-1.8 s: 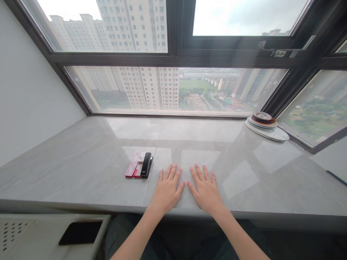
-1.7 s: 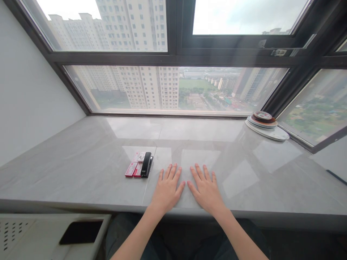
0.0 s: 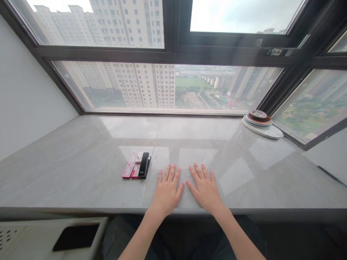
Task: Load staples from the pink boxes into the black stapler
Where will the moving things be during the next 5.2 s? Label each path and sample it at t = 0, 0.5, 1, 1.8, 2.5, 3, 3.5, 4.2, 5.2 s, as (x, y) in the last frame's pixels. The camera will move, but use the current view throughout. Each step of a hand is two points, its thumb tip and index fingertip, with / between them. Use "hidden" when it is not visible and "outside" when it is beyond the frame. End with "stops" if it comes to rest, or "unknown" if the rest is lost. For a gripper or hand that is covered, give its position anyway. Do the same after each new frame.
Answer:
black stapler: (144, 165) (145, 165) (184, 161) (188, 160) (187, 161) (187, 161) (187, 161) (187, 161) (190, 169)
pink staple box: (136, 171) (136, 171) (136, 171) (136, 171) (183, 180) (187, 179) (184, 178) (190, 182) (187, 183)
left hand: (183, 184)/(183, 169) (179, 190)/(183, 174) (180, 179)/(181, 169) (174, 173)/(171, 163) (182, 185)/(184, 170) (182, 184)/(184, 167) (181, 184)/(183, 168) (177, 175)/(178, 173) (179, 176)/(178, 170)
right hand: (189, 181)/(191, 168) (140, 163)/(149, 152) (187, 163)/(179, 156) (217, 158)/(212, 156) (189, 175)/(192, 185) (193, 176)/(194, 177) (188, 177)/(188, 178) (187, 185)/(188, 177) (182, 170)/(181, 168)

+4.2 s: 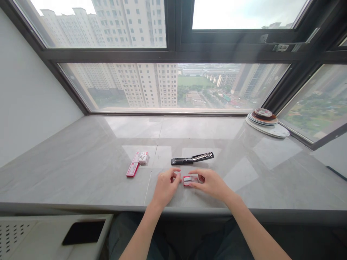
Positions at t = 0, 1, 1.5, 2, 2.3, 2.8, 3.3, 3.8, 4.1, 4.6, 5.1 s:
black stapler: (190, 160) (192, 168) (193, 168) (189, 168) (185, 168) (197, 164) (195, 172) stops
pink staple box: (192, 181) (189, 182) (189, 182) (189, 182) (189, 182) (186, 180) (183, 178) (186, 184) stops
pink staple box: (132, 169) (132, 169) (132, 169) (132, 169) (132, 169) (132, 169) (132, 169) (132, 169) (137, 175) (182, 180) (188, 180)
left hand: (179, 174)/(181, 172) (181, 174)/(180, 169) (181, 174)/(180, 168) (181, 174)/(181, 168) (180, 174)/(180, 167) (183, 189)/(204, 189) (194, 188)/(188, 171) (167, 166)/(165, 160) (141, 174)/(139, 167) (184, 189)/(185, 173) (192, 192)/(191, 175)
right hand: (190, 183)/(190, 176) (184, 169)/(184, 167) (196, 174)/(193, 173) (195, 164)/(195, 161) (187, 170)/(187, 168) (195, 162)/(197, 160) (196, 171)/(193, 168) (193, 172)/(193, 168) stops

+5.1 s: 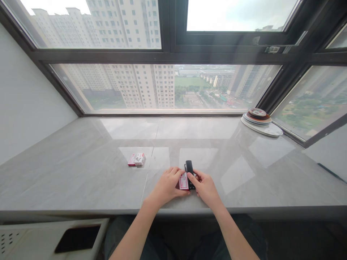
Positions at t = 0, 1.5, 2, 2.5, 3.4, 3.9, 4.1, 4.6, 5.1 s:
black stapler: (190, 175) (190, 175) (190, 175) (190, 176) (197, 172) (241, 165) stops
pink staple box: (181, 186) (181, 186) (181, 186) (182, 189) (191, 185) (239, 177) (239, 177) (235, 176) (235, 176)
pink staple box: (184, 181) (183, 186) (183, 186) (183, 186) (192, 183) (238, 174) (238, 174) (235, 173) (235, 173)
pink staple box: (132, 160) (182, 176) (183, 178) (182, 178) (191, 176) (237, 169) stops
small white printed box: (139, 159) (139, 159) (141, 158) (180, 165) (188, 163) (229, 157) stops
left hand: (189, 193)/(187, 176) (187, 192)/(185, 172) (148, 157)/(148, 156) (177, 163)/(178, 164) (186, 164)/(185, 159) (230, 157)/(221, 153) (231, 156)/(225, 157) (176, 175)/(178, 168) (177, 180)/(177, 167)

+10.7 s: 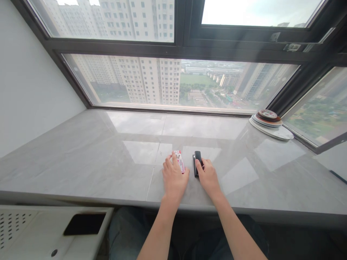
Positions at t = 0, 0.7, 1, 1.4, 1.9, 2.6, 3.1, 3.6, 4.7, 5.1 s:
black stapler: (198, 164) (204, 169) (203, 169) (202, 169) (197, 168) stops
pink staple box: (181, 173) (171, 171) (171, 171) (175, 171) (189, 181) (188, 180) (191, 181) (185, 182) (193, 181) (191, 180)
pink staple box: (176, 166) (156, 155) stops
pink staple box: (181, 165) (153, 152) (143, 165) (141, 170) stops
small white printed box: (178, 155) (184, 152) stops
left hand: (185, 167)/(174, 152) (157, 153)/(154, 146) (147, 163)/(144, 156) (178, 169)/(178, 161) (191, 187)/(192, 174) (182, 186)/(184, 177) (183, 187)/(183, 179) (182, 187)/(185, 178) (177, 177)/(176, 179) (182, 175)/(181, 181)
right hand: (199, 161)/(196, 163) (205, 167)/(203, 165) (205, 167)/(203, 165) (201, 169)/(203, 163) (200, 169)/(195, 161) (221, 163)/(215, 164) (199, 180)/(201, 187) (187, 172)/(185, 169) (205, 179)/(207, 186) (206, 179)/(209, 184)

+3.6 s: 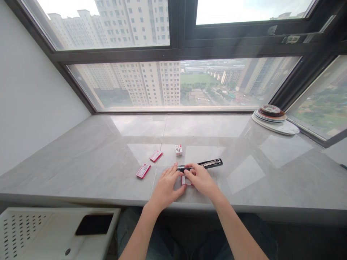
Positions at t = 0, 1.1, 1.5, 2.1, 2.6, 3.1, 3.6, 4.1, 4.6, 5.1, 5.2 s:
black stapler: (197, 166) (197, 166) (197, 166) (197, 167) (189, 166) (193, 164) (194, 164) (198, 166) (181, 166) (149, 163) (148, 163)
pink staple box: (186, 181) (194, 180) (192, 178) (194, 180) (194, 180) (189, 181) (151, 171) hidden hidden hidden hidden
small white printed box: (179, 149) (179, 149) (179, 149) (179, 149) (179, 149) (179, 149) (179, 149) (179, 149) (176, 156) (144, 155) (143, 156)
left hand: (183, 186)/(186, 177) (178, 177)/(178, 178) (182, 174)/(183, 180) (185, 176)/(186, 175) (183, 175)/(187, 175) (190, 184)/(190, 182) (155, 170)/(153, 161) (180, 161)/(174, 148) (175, 168)/(176, 158) (143, 166)/(147, 158) (143, 166)/(147, 157)
right hand: (187, 171)/(186, 169) (206, 178)/(209, 184) (207, 177)/(210, 183) (208, 175)/(211, 178) (189, 165)/(192, 161) (191, 164)/(193, 161) (194, 163)/(195, 161) (196, 162)/(195, 162) (182, 170)/(180, 163) (148, 170)/(147, 163) (148, 170)/(147, 163)

